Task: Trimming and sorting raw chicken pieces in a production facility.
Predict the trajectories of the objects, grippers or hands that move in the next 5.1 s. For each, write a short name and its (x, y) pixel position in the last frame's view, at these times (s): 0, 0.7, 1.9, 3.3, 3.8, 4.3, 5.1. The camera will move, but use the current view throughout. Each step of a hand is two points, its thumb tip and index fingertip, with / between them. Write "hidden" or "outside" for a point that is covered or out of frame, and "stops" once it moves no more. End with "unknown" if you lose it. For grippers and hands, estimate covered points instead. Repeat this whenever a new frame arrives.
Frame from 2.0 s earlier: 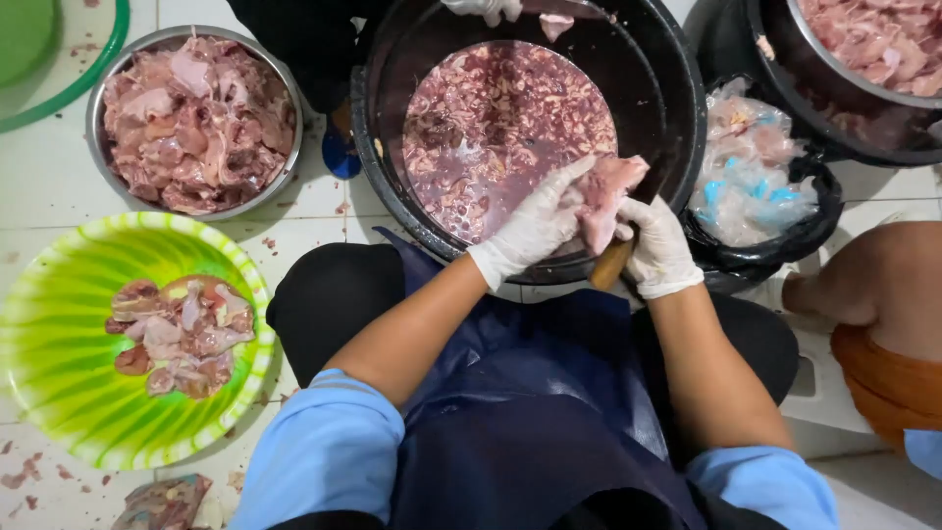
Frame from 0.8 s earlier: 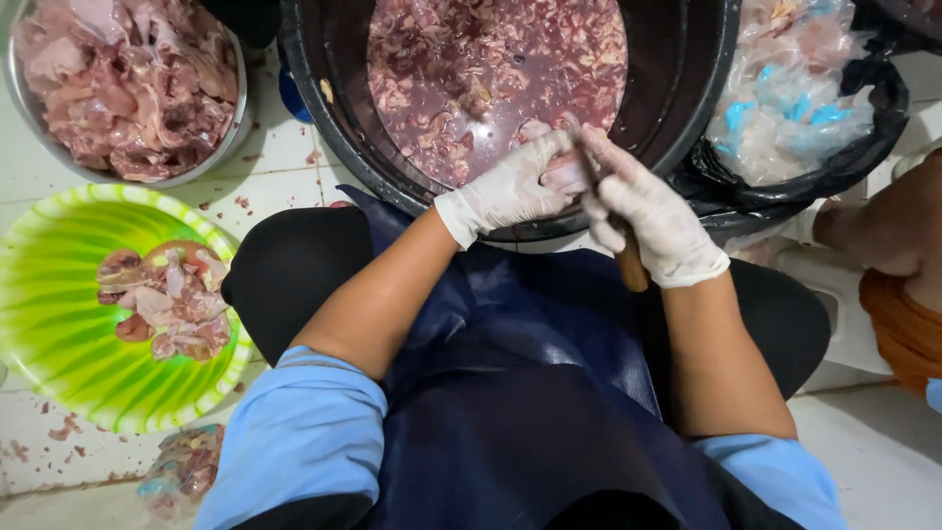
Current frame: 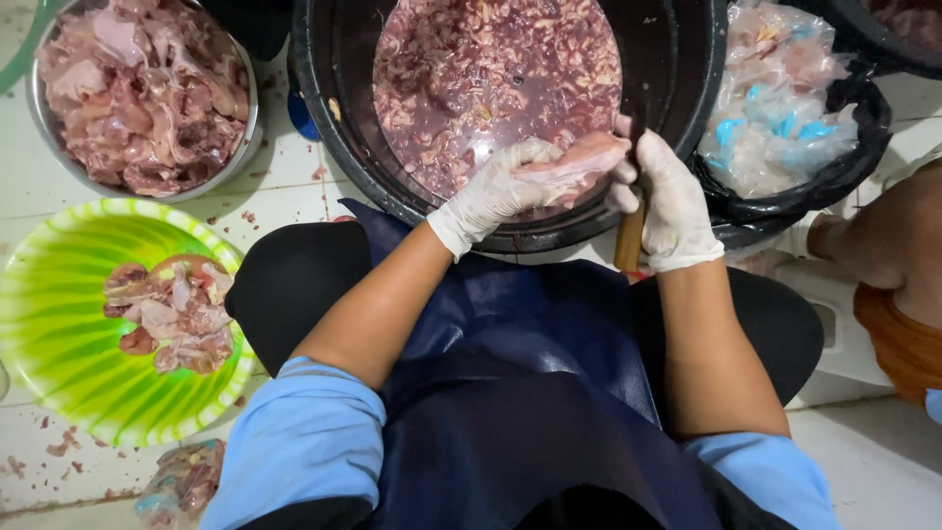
wooden-handled knife: (634, 191) (621, 178) (626, 143) (673, 131) (698, 124) (670, 131) (579, 192)
pale pink raw chicken piece: (577, 163) (543, 146) hidden hidden hidden hidden hidden
raw chicken piece with bone: hidden hidden hidden (531, 167) (529, 175) (527, 131) (532, 163)
green and white striped plastic bowl: (125, 321) (125, 321) (123, 317) (70, 333) stops
left hand: (566, 205)/(570, 166) (548, 175)/(546, 122) (188, 222)/(188, 219) (548, 163)/(533, 160) (519, 199)/(530, 183) (530, 152)/(528, 108) (545, 173)/(527, 128)
right hand: (634, 140)/(620, 113) (643, 123)/(611, 121) (626, 163)/(625, 129) (653, 156)/(665, 99) (676, 148)/(693, 100) (647, 131)/(647, 108) (588, 150)/(561, 156)

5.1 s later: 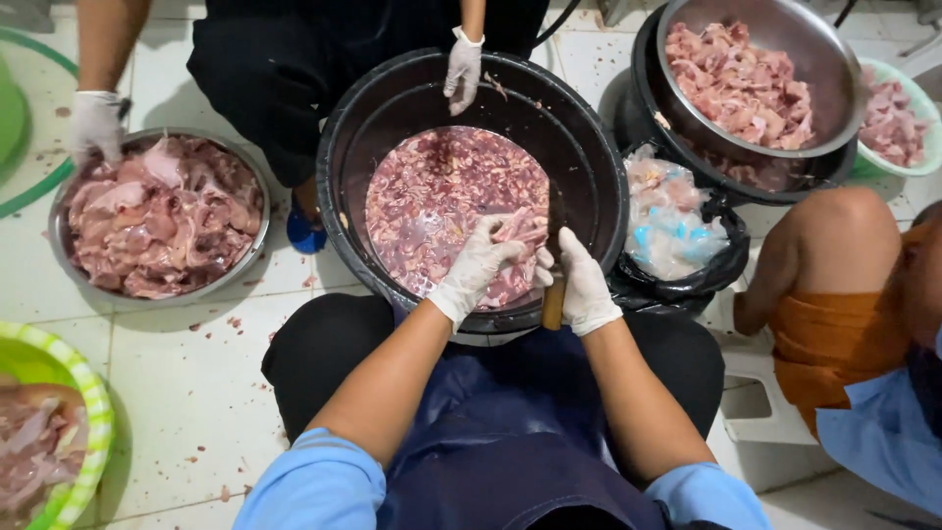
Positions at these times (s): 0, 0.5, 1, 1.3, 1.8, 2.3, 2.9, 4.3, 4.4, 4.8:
wooden-handled knife: (555, 258) (554, 255) (570, 266) (554, 264) (551, 270) (529, 243) (536, 233) (565, 264) (567, 256) (555, 255)
left hand: (531, 243)/(512, 217) (541, 245)/(534, 223) (533, 247)/(525, 224) (532, 247)/(529, 238) (545, 252)/(538, 225) (518, 253)/(517, 244) (527, 243)/(527, 228) (515, 255)/(507, 219) (519, 265)/(508, 219) (522, 267)/(532, 236)
right hand: (558, 227)/(539, 234) (567, 230)/(544, 247) (562, 240)/(562, 209) (538, 251)/(545, 223) (537, 251)/(535, 230) (532, 239)/(536, 231) (537, 213)/(537, 219) (554, 234)/(553, 240) (557, 230)/(555, 234) (525, 253)/(534, 220)

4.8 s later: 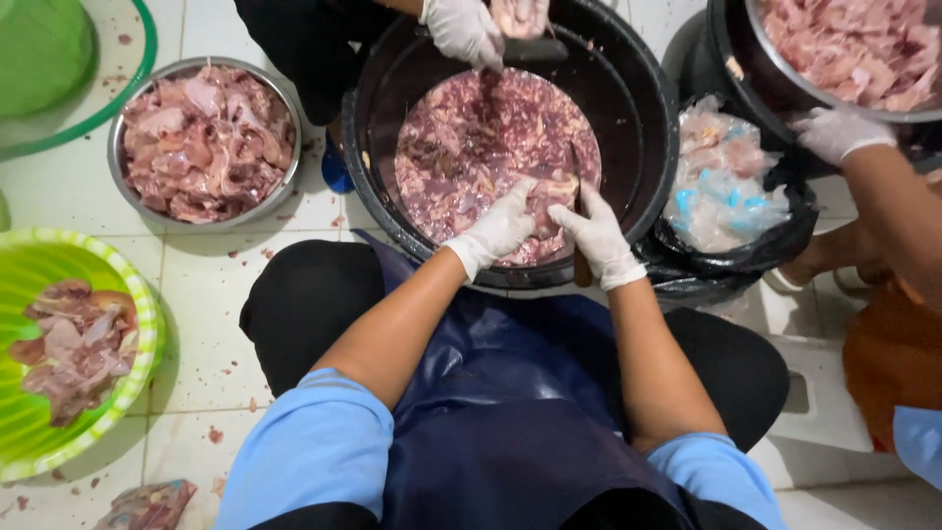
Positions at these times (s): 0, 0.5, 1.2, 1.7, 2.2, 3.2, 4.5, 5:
wooden-handled knife: (578, 213) (593, 225) (602, 235) (576, 207) (571, 210) (565, 217) stops
raw chicken piece with bone: (551, 202) (573, 181) (557, 180) (552, 182) (542, 181) (542, 200) (541, 213) (543, 210)
left hand: (541, 224)/(556, 191) (576, 177)/(558, 171) (558, 168)/(539, 144) (558, 151)/(546, 146) (566, 164)/(546, 157) (551, 172)/(553, 167) (547, 215)/(560, 189) (554, 199)/(563, 189)
right hand: (546, 208)/(560, 173) (576, 186)/(588, 173) (601, 190)/(583, 188) (581, 218)/(575, 182) (571, 217)/(564, 178) (557, 221)/(559, 186) stops

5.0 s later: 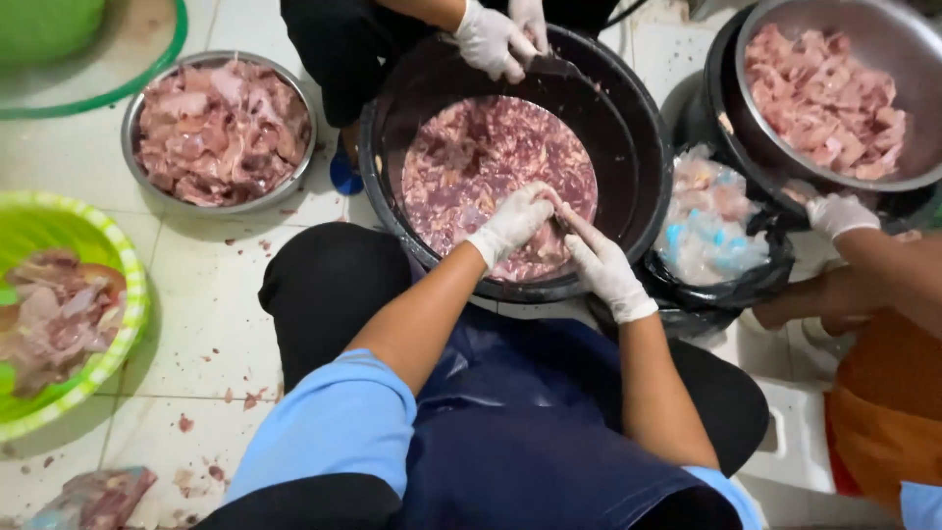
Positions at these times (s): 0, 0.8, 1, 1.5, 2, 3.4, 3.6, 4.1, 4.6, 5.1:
wooden-handled knife: (567, 233) (565, 226) (568, 222) (582, 247) (578, 283) (593, 304) (593, 309) (594, 271) (617, 224) (597, 232)
raw chicken piece with bone: (546, 224) (547, 237) (547, 233) (552, 249) (537, 243) (561, 234) (563, 239) (565, 244) (584, 206) (567, 222)
left hand: (558, 215)/(566, 207) (551, 228)/(559, 219) (555, 226)/(558, 223) (568, 239)/(559, 229) (549, 231)/(537, 219) (604, 256)/(582, 223) (614, 259)/(589, 227) (563, 249)/(530, 217) (509, 263)/(476, 228) (491, 269)/(466, 252)
right hand: (565, 238)/(560, 207) (561, 241)/(557, 211) (561, 235)/(557, 207) (575, 226)/(576, 206) (562, 239)/(560, 230) (611, 128)/(616, 131) (699, 118)/(683, 109) (580, 242)/(586, 242) (586, 206)/(594, 195) (568, 220)/(578, 209)

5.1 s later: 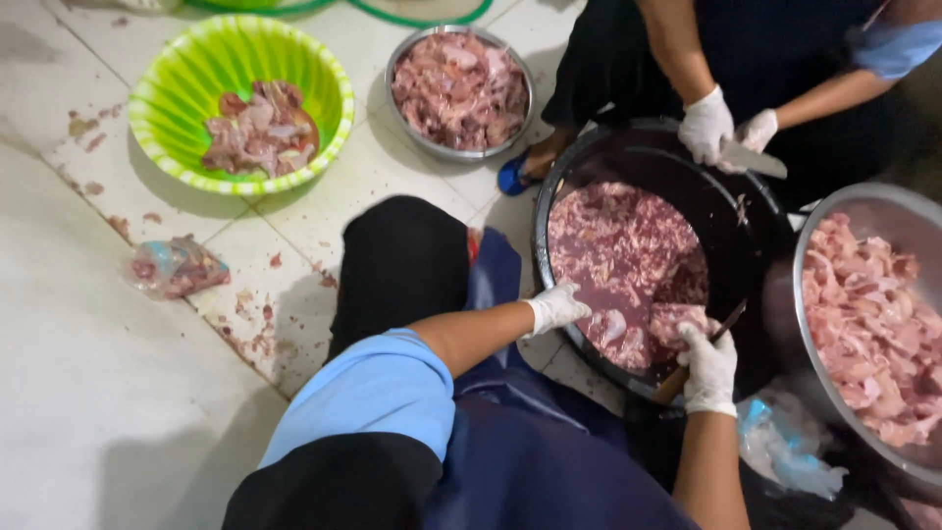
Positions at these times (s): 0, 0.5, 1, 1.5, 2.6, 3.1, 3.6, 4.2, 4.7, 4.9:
wooden-handled knife: (701, 350) (691, 334) (681, 347) (682, 333) (704, 322) (699, 329) (729, 339) (705, 326) (696, 314) (705, 316)
raw chicken piece with bone: (680, 325) (673, 313) (679, 308) (667, 298) (673, 300) (677, 303) (680, 290) (679, 276) (652, 293) (651, 295)
left hand: (591, 316)/(576, 290) (569, 311)/(560, 303) (578, 318)/(566, 305) (641, 294)/(620, 266) (692, 301)/(691, 294) (679, 291)/(680, 289) (678, 274)/(675, 265) (689, 280)/(689, 264) (665, 282)/(665, 271) (663, 288)/(665, 277)
right hand: (684, 324)/(698, 322) (669, 312)/(684, 309) (666, 303)/(682, 298) (681, 293)/(685, 291) (702, 310)/(712, 285) (716, 306)/(726, 291) (766, 311)/(762, 299) (699, 317)/(717, 291) (688, 307)/(712, 284) (690, 312)/(713, 287)

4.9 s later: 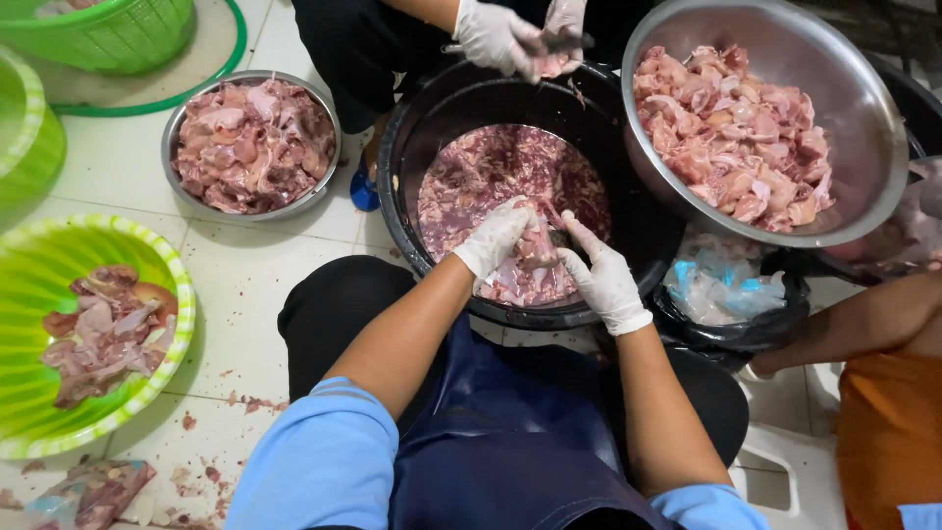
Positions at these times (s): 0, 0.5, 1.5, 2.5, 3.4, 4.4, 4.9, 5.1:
wooden-handled knife: (570, 246) (568, 249) (558, 247) (592, 256) (583, 250) (598, 240) (569, 239) (558, 238)
raw chicken piece with bone: (536, 236) (537, 235) (528, 245) (534, 224) (557, 217) (547, 219) (543, 230) (542, 231)
left hand: (541, 224)/(539, 210) (536, 227)/(543, 215) (532, 228)/(532, 230) (536, 214)/(525, 198) (555, 222)/(540, 208) (560, 218)/(558, 198) (554, 243)/(556, 222) (552, 257)/(556, 238)
right hand: (555, 251)/(561, 214) (560, 261)/(559, 228) (550, 259)/(548, 226) (598, 212)/(602, 200) (587, 220)/(576, 198) (628, 206)/(584, 198) (562, 239)/(572, 189) (551, 241)/(556, 206)

